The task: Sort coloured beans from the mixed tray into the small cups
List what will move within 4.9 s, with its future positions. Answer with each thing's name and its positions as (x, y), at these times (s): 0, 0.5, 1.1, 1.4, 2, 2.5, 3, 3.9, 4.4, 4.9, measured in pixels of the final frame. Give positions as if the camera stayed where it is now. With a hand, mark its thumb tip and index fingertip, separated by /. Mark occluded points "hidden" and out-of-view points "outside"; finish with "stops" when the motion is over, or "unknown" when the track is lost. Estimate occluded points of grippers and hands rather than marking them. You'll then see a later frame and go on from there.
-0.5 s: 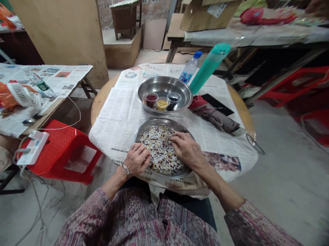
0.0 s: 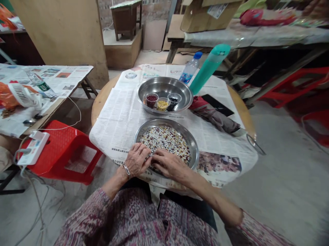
left hand: (151, 157)/(152, 155) (151, 157)/(149, 160) (141, 154)/(147, 150) (141, 154)/(147, 152) (141, 154)/(147, 150) (141, 154)/(148, 151) stops
right hand: (155, 162)/(151, 162) (166, 135)/(162, 134) (147, 157)/(145, 156) (168, 159)/(164, 160) (148, 155)/(143, 148) (174, 136)/(170, 134) (152, 163)/(148, 163) (171, 154)/(170, 154) (163, 137)/(158, 136) (149, 157)/(144, 154)

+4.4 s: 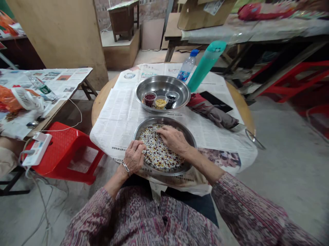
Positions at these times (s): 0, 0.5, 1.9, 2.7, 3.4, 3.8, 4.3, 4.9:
left hand: (141, 152)/(147, 151) (141, 151)/(147, 150) (144, 149)/(148, 150) (167, 138)/(169, 138) (175, 147)/(178, 147) (159, 154)/(158, 155) (165, 134)/(167, 129) (162, 156)/(165, 159)
right hand: (162, 135)/(157, 134) (148, 155)/(143, 152) (166, 148)/(162, 149) (189, 153)/(184, 147) (191, 152)/(185, 151) stops

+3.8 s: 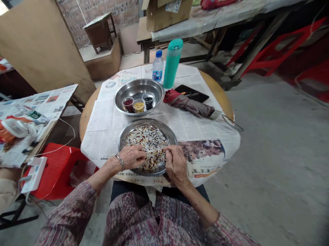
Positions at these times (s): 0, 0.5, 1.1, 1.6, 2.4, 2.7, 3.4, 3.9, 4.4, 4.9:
left hand: (144, 158)/(144, 159) (147, 138)/(149, 131) (147, 160)/(151, 162) (147, 149)/(151, 147) (139, 161)/(143, 163) (143, 157)/(146, 157) (152, 153)/(155, 153) (157, 152)/(163, 152) (141, 150)/(139, 141) (161, 153)/(165, 151)

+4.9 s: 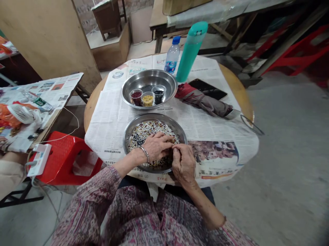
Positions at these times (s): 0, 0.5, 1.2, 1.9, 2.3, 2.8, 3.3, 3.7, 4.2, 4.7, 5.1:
left hand: (167, 150)/(171, 148) (134, 142)/(142, 145) (132, 145)/(134, 147) (133, 142)/(135, 142) (135, 142)/(135, 137) (134, 140)/(135, 137) (136, 141)/(136, 136) (135, 142)/(136, 136) (133, 140)/(134, 137) stops
right hand: (176, 150)/(171, 150) (175, 151)/(170, 150) (141, 153)/(137, 155) (139, 148)/(138, 146) (154, 150)/(153, 150) (148, 145)/(144, 148) (152, 148)/(147, 150) (148, 140)/(145, 138) (136, 156)/(130, 156) (155, 139)/(154, 137) (144, 149)/(137, 150)

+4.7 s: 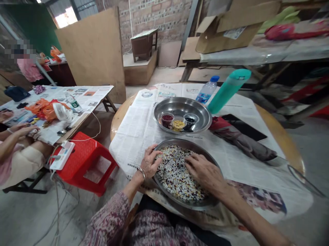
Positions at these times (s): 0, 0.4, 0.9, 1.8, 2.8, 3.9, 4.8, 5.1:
right hand: (185, 164)/(183, 162) (172, 172)/(163, 170) (166, 158)/(165, 150) (173, 165)/(167, 158) (181, 181)/(172, 172) (188, 161)/(185, 156) (191, 179)/(186, 172) (191, 159)/(184, 157)

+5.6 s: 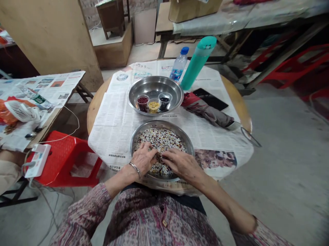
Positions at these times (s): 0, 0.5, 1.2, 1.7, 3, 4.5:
left hand: (155, 161)/(158, 154) (166, 148)/(170, 148) (139, 153)/(144, 154) (138, 153)/(143, 153) (137, 144)/(142, 141) (135, 142)/(141, 138)
right hand: (165, 158)/(162, 157) (182, 152)/(174, 146) (164, 152)/(159, 152) (148, 147)/(146, 144) (154, 163)/(150, 163) (140, 155)/(137, 154)

